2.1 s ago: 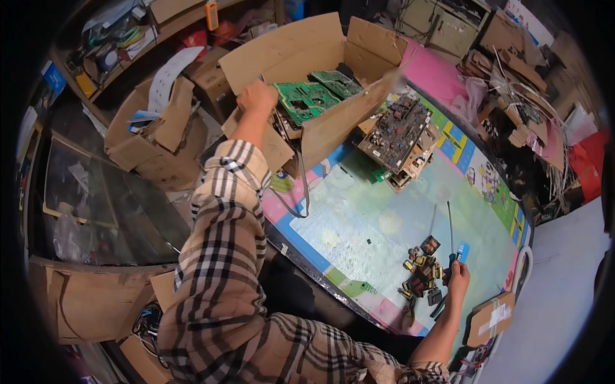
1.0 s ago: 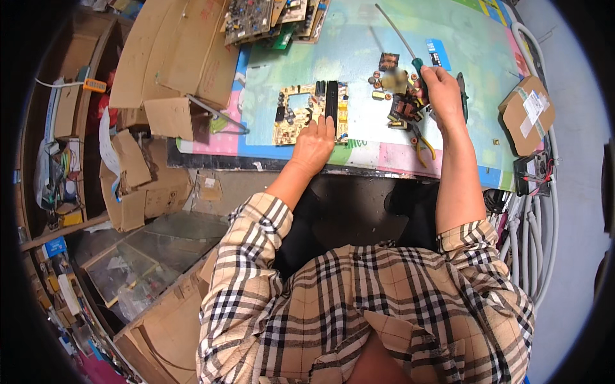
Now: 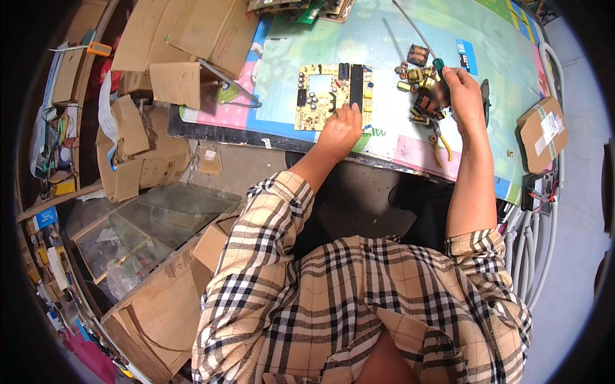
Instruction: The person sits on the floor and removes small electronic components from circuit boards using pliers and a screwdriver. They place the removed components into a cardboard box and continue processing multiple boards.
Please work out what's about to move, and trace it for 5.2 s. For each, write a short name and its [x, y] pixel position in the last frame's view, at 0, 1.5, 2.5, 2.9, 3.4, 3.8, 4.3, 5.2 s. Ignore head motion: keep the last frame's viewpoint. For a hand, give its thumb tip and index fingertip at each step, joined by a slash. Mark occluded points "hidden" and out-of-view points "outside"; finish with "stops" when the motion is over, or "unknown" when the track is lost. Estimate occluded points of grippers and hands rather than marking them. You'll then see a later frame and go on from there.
long screwdriver with green handle: [427, 46] [422, 45] [416, 44] [424, 43] [433, 41] [439, 39] [439, 40] [427, 37]
cream circuit board with long black heatsink: [333, 97] [334, 97] [321, 78] outside outside stops
yellow circuit board with cutouts, silver heatsinks and green back: [176, 28] [176, 28] [176, 28] [176, 28] [176, 28] [176, 28] [208, 19] outside
left hand: [347, 123]/[352, 104] [349, 123]/[353, 104] [345, 87]/[351, 70] outside outside outside [201, 25]/[202, 25] [100, 19]/outside
right hand: [445, 69]/[439, 76] [442, 73]/[437, 81] [439, 69]/[436, 79] [444, 66]/[441, 76] [454, 63]/[452, 70] [464, 60]/[462, 69] [464, 60]/[463, 69] [449, 58]/[446, 66]

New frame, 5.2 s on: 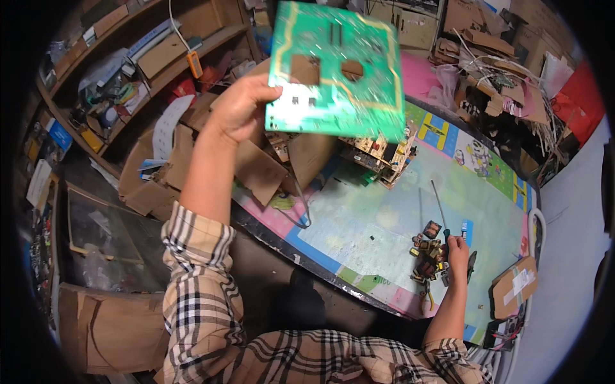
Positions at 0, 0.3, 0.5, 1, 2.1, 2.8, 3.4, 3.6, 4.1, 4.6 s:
long screwdriver with green handle: [443, 219] [453, 225] [458, 226] [448, 227] [442, 231] [441, 230] [437, 229] [437, 230] [440, 227] [444, 224]
yellow circuit board with cutouts, silver heatsinks and green back: [336, 72] [374, 212] [399, 187] [367, 250] [362, 251] [363, 250] [364, 251] [367, 252] [382, 226] [415, 92]
left hand: [286, 90]/[300, 85] [351, 187]/[355, 189] [364, 210]/[364, 205] [349, 282]/[351, 279] [353, 285]/[354, 283] [352, 285]/[354, 282] [356, 285]/[358, 281] [357, 286]/[361, 281] [345, 238]/[353, 232] [386, 104]/[395, 94]
right hand: [453, 237]/[448, 242] [457, 242]/[452, 247] [463, 245]/[457, 250] [455, 246]/[449, 251] [451, 248]/[445, 252] [449, 248]/[444, 251] [447, 248]/[442, 252] [447, 248]/[442, 252] [449, 246]/[444, 252] [451, 241]/[446, 246]

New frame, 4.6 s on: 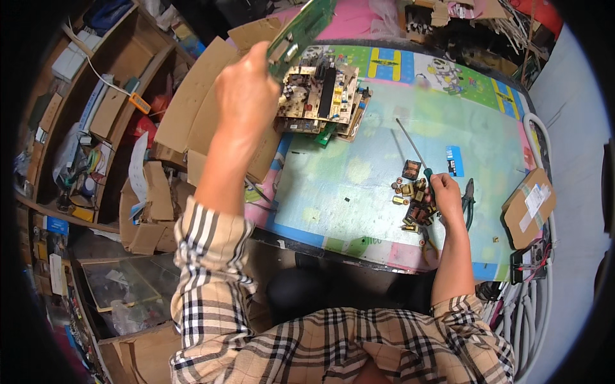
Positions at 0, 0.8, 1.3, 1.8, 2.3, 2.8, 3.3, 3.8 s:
long screwdriver with green handle: [420, 158] [418, 157] [404, 153] [396, 155] [396, 152] [404, 149] [410, 148] [399, 153]
yellow circuit board with cutouts, silver heatsinks and green back: [300, 36] [327, 78] [324, 88] stops
large brown circuit board with white label: hidden hidden hidden [234, 135] [234, 135] [244, 122] [238, 125] [170, 136]
left hand: [263, 68]/[269, 53] [301, 102]/[311, 86] [299, 120]/[309, 103] [286, 131]/[286, 116] [205, 135]/[210, 134] [230, 122]/[233, 121] [232, 124]/[234, 126] [174, 158]/[168, 147]
right hand: [434, 176]/[432, 183] [432, 178]/[431, 186] [422, 177]/[420, 181] [422, 174]/[420, 179] [427, 165]/[426, 172] [438, 166]/[437, 172] [442, 166]/[440, 173] [430, 168]/[429, 174]

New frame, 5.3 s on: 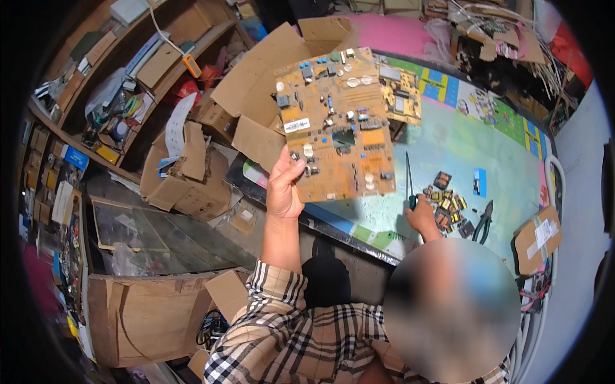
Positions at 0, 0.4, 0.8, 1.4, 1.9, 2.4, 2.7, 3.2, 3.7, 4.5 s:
long screwdriver with green handle: [410, 184] [397, 202] stops
large brown circuit board with white label: [336, 127] [336, 137] [368, 160] [372, 190] [388, 207] [379, 190] [372, 187] hidden hidden hidden
ochre circuit board with dark cylinder and thin bar: hidden hidden hidden [298, 127] [298, 127] [298, 127] [307, 123] [286, 109] [266, 83] [282, 109]
left hand: [303, 161]/[304, 136] [313, 163]/[312, 142] [350, 186]/[350, 171] [356, 201]/[357, 195] [366, 209]/[369, 201] [358, 197]/[358, 190] [355, 192]/[355, 183] [362, 187]/[360, 191] [357, 192]/[358, 178] [357, 192]/[357, 184]
right hand: [408, 211]/[419, 197] [411, 213]/[417, 201] [432, 215]/[436, 206] [446, 176]/[447, 175] [270, 62]/[272, 62] [296, 127]/[296, 129] [299, 147]/[297, 150] [299, 113]/[294, 115] [269, 70]/[263, 65] [281, 91]/[284, 95]

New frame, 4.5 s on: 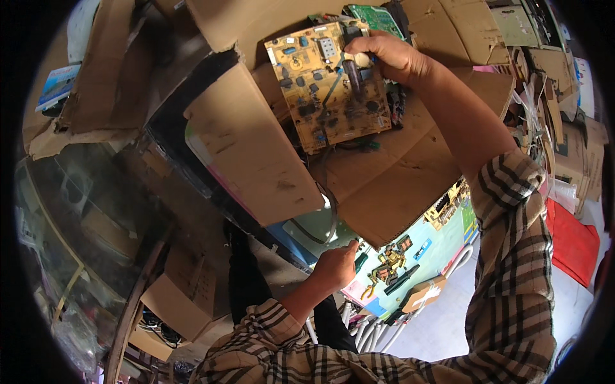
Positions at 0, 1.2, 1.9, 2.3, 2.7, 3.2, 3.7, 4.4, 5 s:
ochre circuit board with dark cylinder and thin bar: [328, 86] [317, 113] [317, 113] [317, 113] [317, 113] [317, 113] [317, 113] [317, 113] hidden
yellow circuit board with blue capacitors and green back: [377, 21] [387, 35] [421, 35] [423, 38] [425, 45] [425, 50] [425, 50] [425, 55] [318, 106]
right hand: [348, 48]/[342, 50] [367, 52]/[369, 38] [439, 35]/[441, 37] [468, 48]/[458, 45] [471, 58]/[457, 53] [471, 62]/[456, 58] [469, 63]/[456, 60] [467, 65]/[456, 64] [355, 85]/[347, 82]

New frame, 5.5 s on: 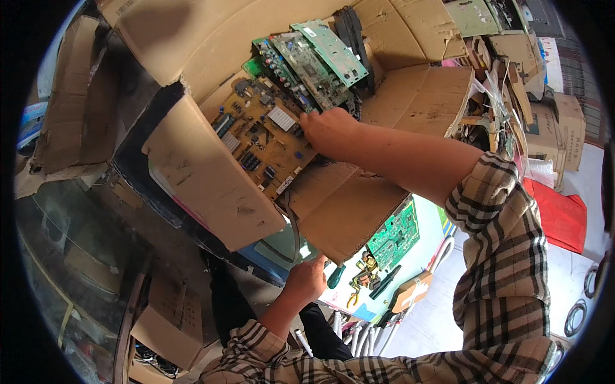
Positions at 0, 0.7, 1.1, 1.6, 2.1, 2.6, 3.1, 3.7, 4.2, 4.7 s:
green mainboard with connector ports: [303, 72] [289, 57] [348, 45] [357, 60] [267, 118] [265, 126] stops
teal circuit board with digit display: [331, 53] [331, 53] [331, 53] [331, 53] [331, 53] [331, 53] [333, 54] [359, 45] [341, 69] [324, 86]
left hand: [321, 274]/[323, 250] [319, 273]/[321, 252] [318, 273]/[319, 257] [322, 272]/[319, 262] [322, 270]/[319, 270] [321, 272]/[317, 268] [320, 275]/[322, 261] [324, 273]/[321, 268] [323, 272]/[322, 265] [321, 275]/[323, 257]
right hand: [320, 140]/[308, 122] [304, 90]/[316, 70] [369, 43]/[369, 34] [380, 54]/[378, 39] [256, 148]/[260, 133] [350, 83]/[346, 76] [351, 88]/[360, 69] [390, 43]/[388, 40] [388, 75]/[380, 77] [377, 81]/[368, 79]

